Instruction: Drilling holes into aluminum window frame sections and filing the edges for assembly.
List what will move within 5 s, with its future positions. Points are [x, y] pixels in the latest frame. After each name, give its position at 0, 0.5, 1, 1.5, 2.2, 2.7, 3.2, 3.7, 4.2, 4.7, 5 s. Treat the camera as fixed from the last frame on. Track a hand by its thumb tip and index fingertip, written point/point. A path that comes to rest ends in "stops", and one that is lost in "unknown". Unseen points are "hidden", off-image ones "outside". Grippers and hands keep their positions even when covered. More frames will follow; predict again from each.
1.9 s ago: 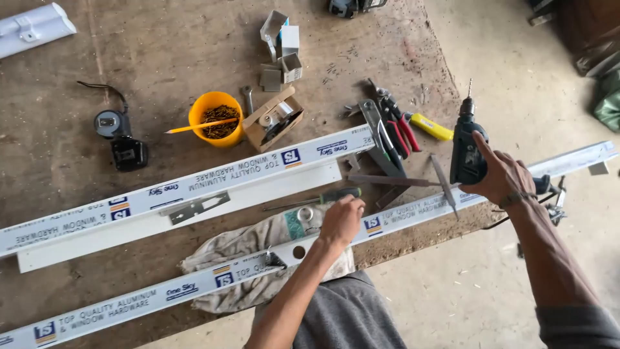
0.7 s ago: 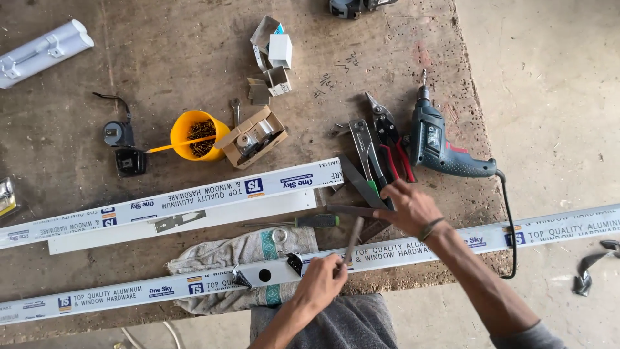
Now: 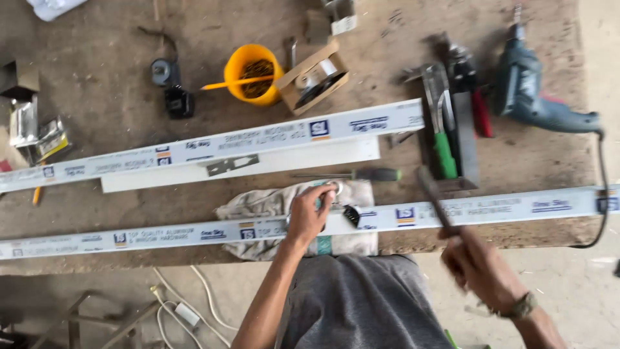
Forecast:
long half-round metal file: [441, 213] [315, 257] [319, 243] [316, 240] [322, 241] [308, 232] [309, 236] [303, 229] [313, 232] [329, 250] [364, 214]
left hand: [333, 194]/[336, 185] [318, 248]/[313, 214] [318, 238]/[311, 211] [315, 231]/[309, 209] [318, 234]/[312, 210] [314, 232]/[314, 211] [315, 235]/[310, 209] [316, 235]/[311, 210] [313, 230]/[306, 210] [310, 238]/[309, 214] [284, 142]/[283, 156]
right hand: [455, 241]/[441, 241] [323, 259]/[320, 260] [327, 242]/[320, 236] [321, 246]/[314, 240] [328, 241]/[335, 251] [307, 240]/[305, 252] [311, 248]/[307, 262] [304, 234]/[300, 245] [313, 235]/[312, 246] [331, 265]/[333, 259] [387, 239]/[368, 214]

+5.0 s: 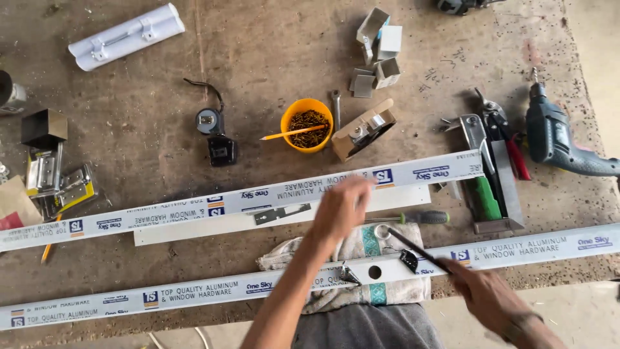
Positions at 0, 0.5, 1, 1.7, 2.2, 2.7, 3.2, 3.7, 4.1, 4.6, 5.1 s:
long half-round metal file: [431, 258] [417, 232] stops
silver metal lock body: [368, 127] [374, 121] [377, 121] [333, 239] [337, 237] [339, 230] [341, 243] stops
small clear plastic parts bag: hidden hidden hidden hidden hidden [379, 119] [402, 195] [385, 261] [380, 271] [381, 276] [390, 278]
left hand: [365, 191]/[366, 205] [358, 135]/[360, 138] [371, 135]/[372, 124] [340, 248]/[331, 242] [347, 239]/[339, 242] [344, 238]/[339, 233] [392, 208]/[392, 209] [372, 269]/[382, 258] [385, 290]/[376, 271] [384, 282]/[384, 289] [391, 291]/[385, 280]
right hand: [462, 283]/[438, 258] [437, 238]/[420, 227] [472, 165]/[468, 165] [372, 122]/[374, 118] [374, 124]/[387, 124] [381, 109]/[384, 102] [413, 194]/[426, 187] [386, 264]/[379, 260] [387, 273]/[384, 264] [378, 275]/[381, 288] [390, 276]/[393, 292]

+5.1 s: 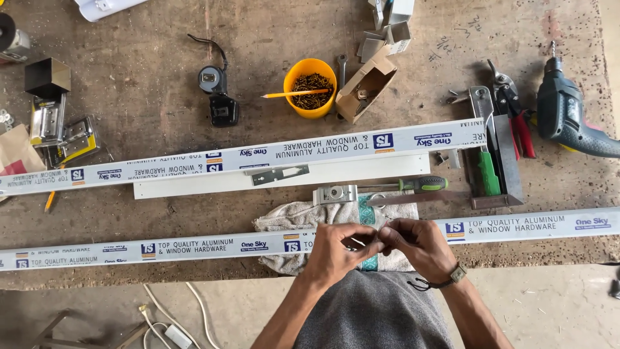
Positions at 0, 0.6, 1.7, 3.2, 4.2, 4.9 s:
small clear plastic parts bag: [378, 231] [375, 222] [368, 223] [373, 223] [366, 224] [370, 229]
left hand: [378, 243]/[373, 233] [379, 238]/[374, 240] [366, 234]/[362, 216] [367, 229]/[372, 224] [360, 225]/[362, 216] [371, 237]/[370, 222]
right hand: [379, 228]/[380, 244] [376, 227]/[376, 236] [388, 234]/[382, 217] [381, 229]/[382, 229] [386, 223]/[384, 226] [385, 223]/[381, 219]

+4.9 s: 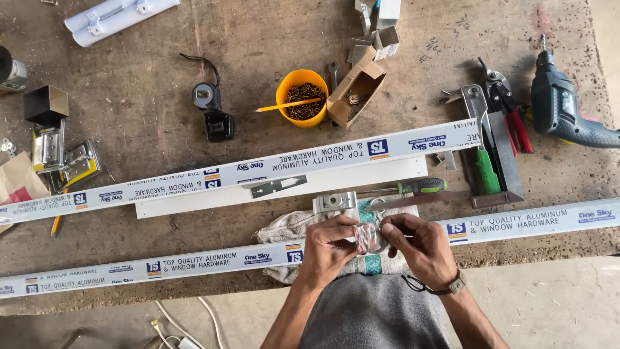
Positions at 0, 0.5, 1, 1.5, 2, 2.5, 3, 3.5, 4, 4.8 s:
small clear plastic parts bag: [369, 238] [367, 233] [373, 233] [373, 228] [373, 233] [376, 231] [380, 241] [402, 216] [379, 214] [359, 91]
small black hex key: hidden hidden hidden hidden hidden hidden hidden [346, 228] [379, 241] [336, 228]
left hand: [370, 245]/[368, 230] [365, 239]/[363, 227] [369, 245]/[365, 222] [368, 233]/[368, 225] [375, 241]/[371, 222] [369, 232]/[369, 224] [370, 238]/[367, 238] [337, 224]/[338, 220] [371, 229]/[370, 227] [325, 227]/[323, 226]
right hand: [383, 231]/[379, 227] [384, 230]/[379, 227] [392, 225]/[387, 223] [388, 227]/[385, 216] [395, 229]/[387, 226] [386, 233]/[387, 232] [388, 236]/[388, 237] [398, 236]/[396, 205] [381, 224]/[381, 217] [467, 187]/[461, 160]

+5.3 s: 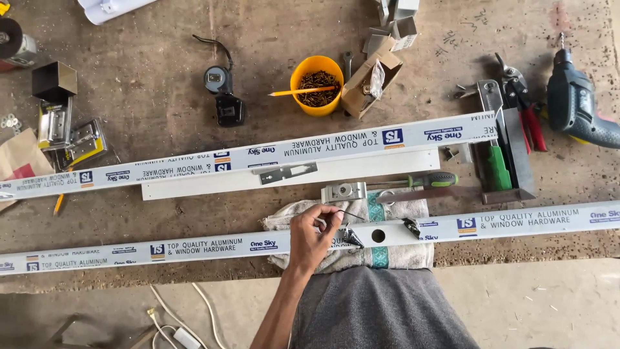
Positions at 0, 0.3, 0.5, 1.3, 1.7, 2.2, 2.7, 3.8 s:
silver metal lock body: [344, 192] [344, 192] [344, 192] [344, 192] [346, 193] [345, 221] [352, 219] [357, 221]
small black hex key: [351, 214] [351, 214] [352, 213] [391, 213] [426, 208] [374, 230] [371, 230] [378, 226]
left hand: [338, 216]/[337, 214] [338, 217]/[336, 215] [339, 218]/[338, 216] [382, 232]/[390, 225] [351, 202]/[349, 186] [331, 213]/[348, 199] [343, 215]/[359, 197] [356, 216]/[364, 203]

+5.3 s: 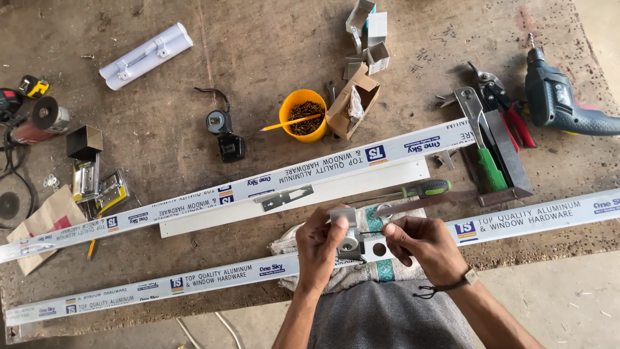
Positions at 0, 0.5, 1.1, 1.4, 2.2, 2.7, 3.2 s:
silver metal lock body: [346, 235] [349, 240] [352, 242] [357, 240] [360, 243] [373, 231] [340, 243]
small black hex key: [373, 233] [377, 236] [377, 231] [383, 234] [388, 227] hidden hidden
left hand: [343, 223]/[350, 214] [345, 222]/[340, 242] [342, 220]/[348, 222] [352, 224]/[354, 224] [331, 231]/[349, 218] [355, 215]/[355, 215] [332, 225]/[329, 222]
right hand: [387, 233]/[382, 233] [392, 245]/[386, 237] [393, 235]/[391, 228] [398, 232]/[397, 242] [406, 227]/[393, 219] [407, 214]/[398, 202] [361, 241]/[354, 234]

